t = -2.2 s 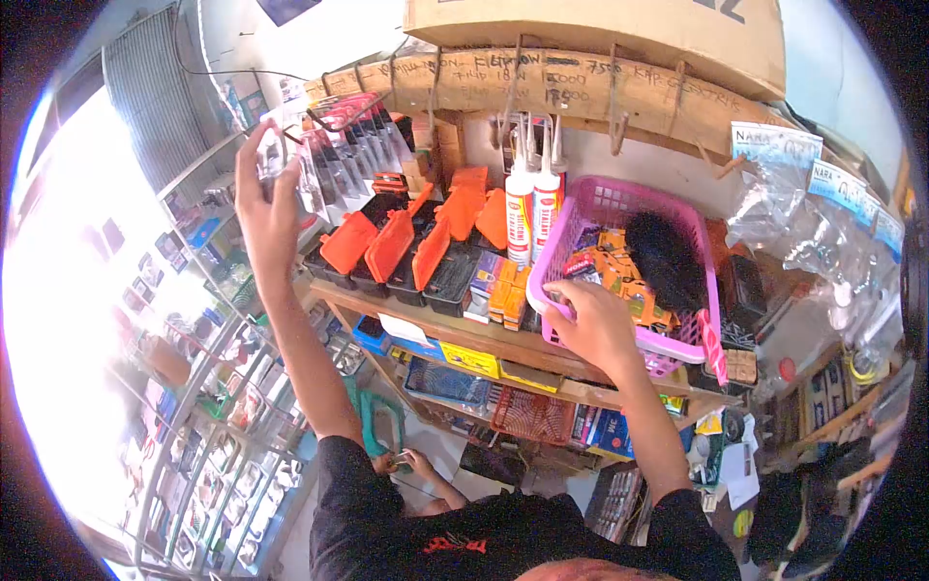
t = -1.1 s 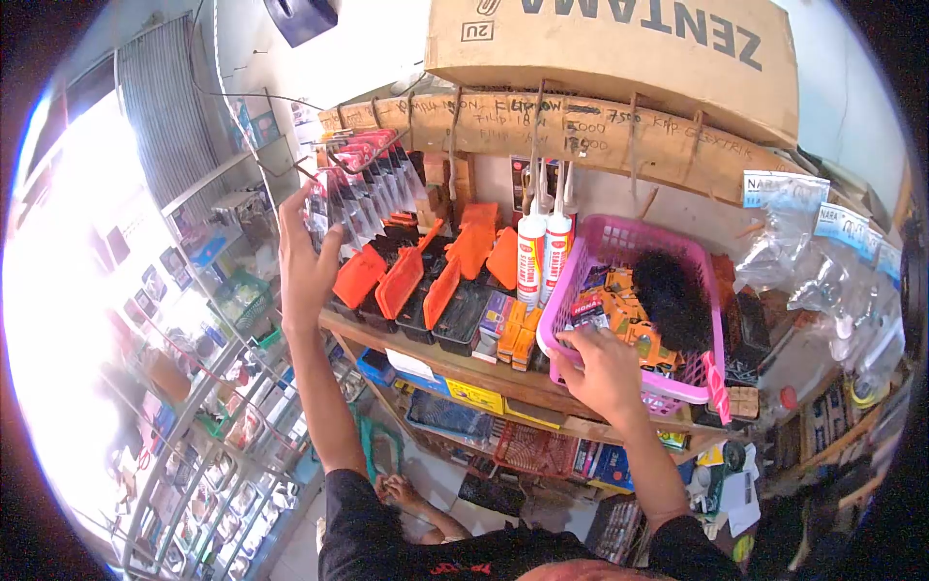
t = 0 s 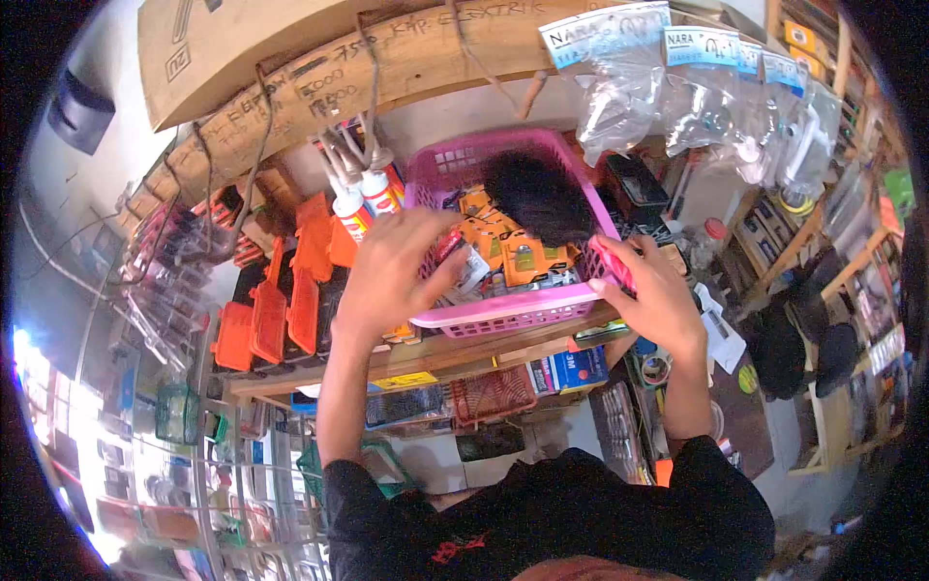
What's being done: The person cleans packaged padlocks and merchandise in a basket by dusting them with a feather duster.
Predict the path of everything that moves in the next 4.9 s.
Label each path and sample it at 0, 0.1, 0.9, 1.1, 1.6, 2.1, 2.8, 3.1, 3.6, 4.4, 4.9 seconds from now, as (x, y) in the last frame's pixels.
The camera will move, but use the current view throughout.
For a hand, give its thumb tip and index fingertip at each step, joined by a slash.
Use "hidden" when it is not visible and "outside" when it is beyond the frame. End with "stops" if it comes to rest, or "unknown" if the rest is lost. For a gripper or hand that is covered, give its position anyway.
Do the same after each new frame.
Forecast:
black and blue feather duster with pink handle: (552, 208) (548, 205) (562, 200) (559, 197) (563, 197) (560, 192) (580, 197) (572, 213) (584, 229) (591, 238) (594, 235)
left hand: (455, 254)/(445, 226) (483, 233)/(480, 211) (551, 291)/(581, 273) (536, 283)/(571, 270) (531, 261)/(546, 245) (531, 241)/(523, 216) (481, 226)/(476, 212) (457, 256)/(456, 235) (461, 252)/(459, 232) (458, 297)/(458, 293) (459, 287)/(459, 284)
right hand: (604, 277)/(609, 242) (603, 267)/(605, 235) (609, 258)/(609, 227) (609, 259)/(609, 226) (613, 260)/(612, 230) (618, 256)/(615, 226) (665, 313)/(655, 300) (667, 326)/(655, 314) (684, 342)/(671, 333) (692, 352)/(680, 345) (695, 353)/(681, 347)

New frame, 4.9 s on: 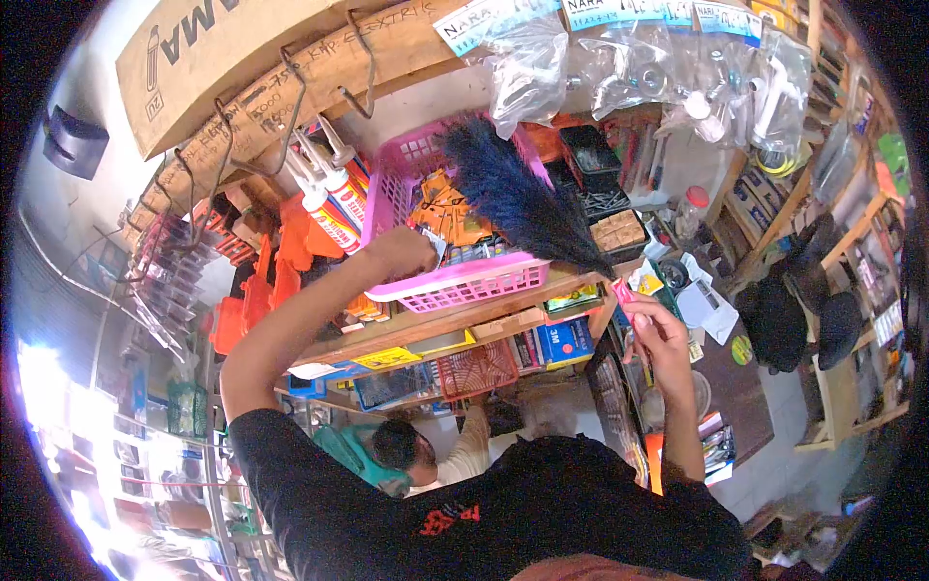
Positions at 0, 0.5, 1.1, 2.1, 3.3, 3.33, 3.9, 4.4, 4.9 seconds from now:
black and blue feather duster with pink handle: (528, 205) (525, 208) (530, 208) (613, 217) (584, 249) (587, 248) (643, 278) (574, 275) (578, 276)
HONA padlock in red, black and white card pack: hidden hidden hidden (422, 237) (504, 207) (511, 209) (564, 200) (552, 203) (541, 205)
left hand: (417, 265)/(418, 262) (412, 236)/(408, 229) (430, 257)/(422, 251) (415, 232)/(414, 225) (496, 148)/(512, 165) (504, 153)/(523, 173) (555, 146)/(586, 174) (532, 146)/(580, 165) (517, 140)/(576, 162)
right hand: (640, 316)/(627, 311) (640, 317)/(626, 310) (643, 315)/(630, 309) (694, 341)/(688, 330) (597, 384)/(602, 372) (598, 384)/(602, 374) (605, 397)/(600, 398) (584, 390)/(590, 371) (587, 398)/(600, 364)

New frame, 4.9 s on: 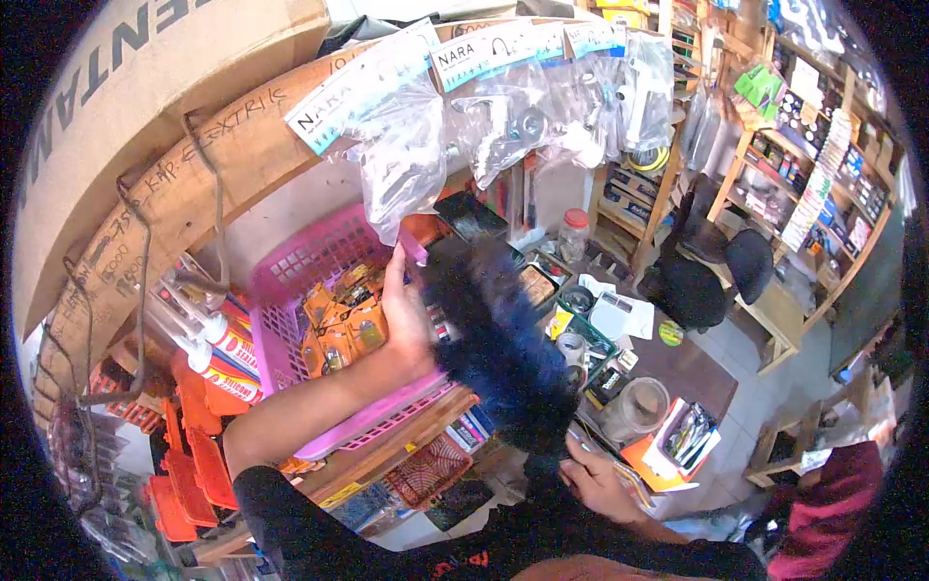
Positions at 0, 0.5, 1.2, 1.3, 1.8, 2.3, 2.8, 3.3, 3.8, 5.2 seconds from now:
black and blue feather duster with pink handle: (504, 356) (505, 342) (479, 352) (489, 343) (488, 345) (481, 336) (483, 343) (501, 331) (512, 365) (536, 329)
HONA padlock in red, black and white card pack: (448, 305) (436, 310) hidden hidden hidden hidden hidden hidden (441, 283) (439, 314)
left hand: (401, 238)/(472, 244) (397, 243)/(467, 244) (400, 246)/(457, 236) (400, 246)/(455, 236) (400, 246)/(451, 236) (401, 244)/(453, 235) (403, 249)/(453, 248) (402, 252)/(438, 235) (406, 249)/(462, 254) (390, 247)/(461, 250)
right hand: (565, 465)/(563, 429) (563, 457)/(560, 426) (565, 448)/(557, 422) (567, 444)/(559, 422) (572, 440)/(562, 417) (561, 421)/(555, 418) (556, 420)/(554, 422) (585, 418)/(576, 405) (600, 436)/(601, 447) (588, 441)/(596, 463)

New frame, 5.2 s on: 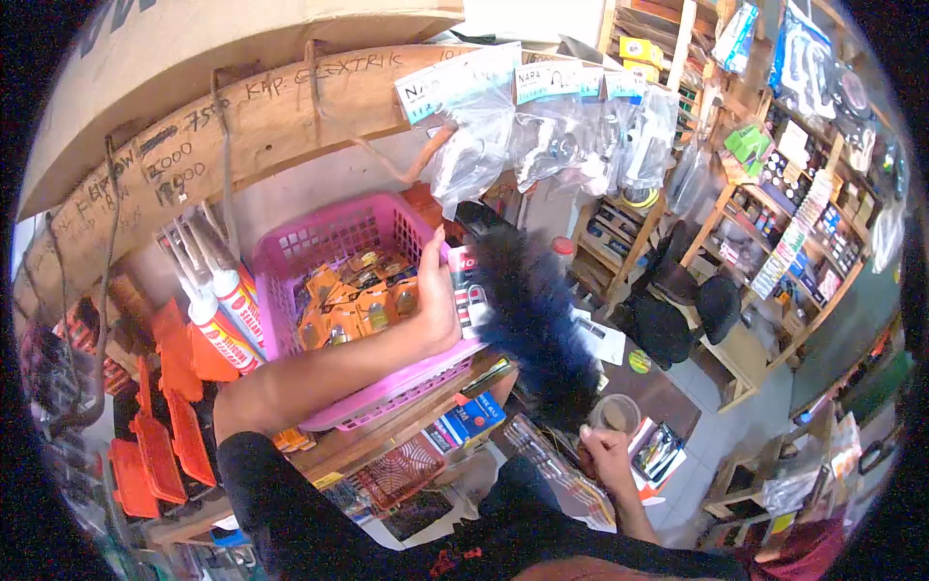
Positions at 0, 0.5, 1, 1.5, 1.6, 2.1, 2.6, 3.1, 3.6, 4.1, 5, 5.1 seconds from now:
black and blue feather duster with pink handle: (540, 327) (525, 326) (523, 351) (518, 344) (520, 339) (531, 320) (501, 349) (493, 383) (508, 394) (520, 360) (511, 341) (502, 331)
HONA padlock in red, black and white card pack: (472, 293) (465, 304) (467, 292) (468, 278) (468, 278) (465, 277) (461, 253) (472, 265) (477, 275) (467, 273) (464, 275) (453, 265)
left hand: (439, 226)/(497, 240) (438, 223)/(493, 241) (435, 227)/(493, 247) (437, 221)/(490, 237) (438, 221)/(486, 232) (430, 210)/(478, 216) (425, 205)/(481, 221) (426, 209)/(490, 225) (430, 216)/(496, 237) (434, 222)/(492, 238) (433, 224)/(483, 237) (440, 227)/(490, 240)
right hand: (583, 431)/(588, 453) (582, 425)/(585, 453) (567, 432)/(572, 458) (577, 428)/(582, 456) (577, 427)/(582, 456) (577, 413)/(587, 439) (563, 428)/(571, 450) (552, 444)/(561, 463) (580, 450)/(590, 467) (578, 434)/(583, 456) (565, 418)/(569, 440) (566, 414)/(571, 437)

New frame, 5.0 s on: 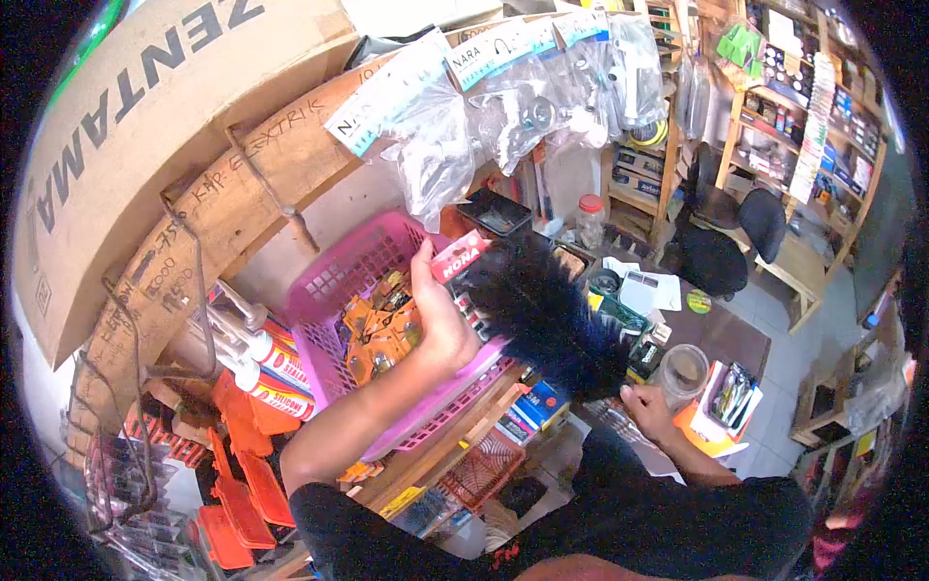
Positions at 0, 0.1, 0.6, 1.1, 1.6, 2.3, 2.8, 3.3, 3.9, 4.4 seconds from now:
black and blue feather duster with pink handle: (552, 322) (539, 316) (540, 320) (518, 322) (524, 314) (542, 327) (596, 315) (524, 338) (517, 345) (544, 359)
HONA padlock in red, black and white card pack: (469, 280) (455, 275) (455, 265) hidden hidden hidden (498, 286) (482, 279) (464, 270) (484, 283)
left hand: (423, 240)/(477, 237) (430, 241)/(484, 238) (424, 237)/(482, 226) (417, 236)/(470, 230) (428, 229)/(494, 224) (482, 254)/(518, 257) (490, 252)/(510, 253) (429, 235)/(498, 236) (431, 241)/(496, 240) (438, 244)/(503, 248)
right hand: (622, 390)/(632, 410) (621, 386)/(632, 409) (618, 390)/(623, 410) (606, 391)/(612, 411) (610, 393)/(615, 422) (625, 401)/(624, 431) (637, 404)/(628, 438) (605, 417)/(602, 447) (590, 424)/(593, 454) (601, 422)/(602, 448)

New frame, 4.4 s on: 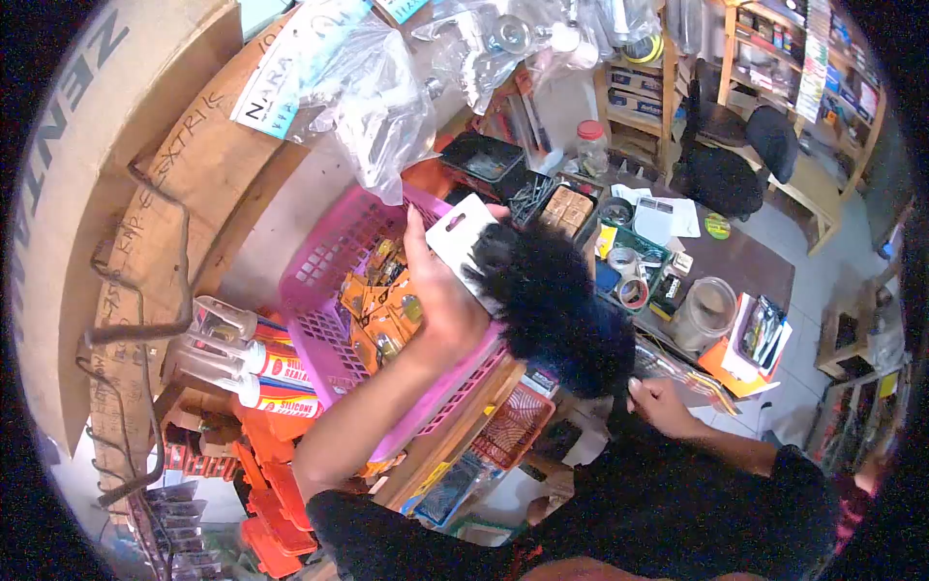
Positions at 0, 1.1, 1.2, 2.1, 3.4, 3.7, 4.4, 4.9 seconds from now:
black and blue feather duster with pink handle: (560, 312) (495, 303) (493, 310) (543, 333) (417, 275) stops
HONA padlock in red, black and white card pack: (473, 250) hidden hidden (474, 230) (643, 505) (637, 533) (538, 541) outside
left hand: (409, 214)/(490, 204) (407, 224)/(490, 203) (410, 224)/(492, 209) (352, 216)/(492, 175) (597, 528)/(625, 491) (598, 560)/(616, 527) (520, 555)/(520, 539) outside
right hand: (630, 382)/(633, 409) (599, 383)/(605, 419) (598, 388)/(603, 423) (640, 410)/(644, 437) (611, 367)/(572, 275) (652, 483)/(619, 464) (560, 530)/(563, 529) outside

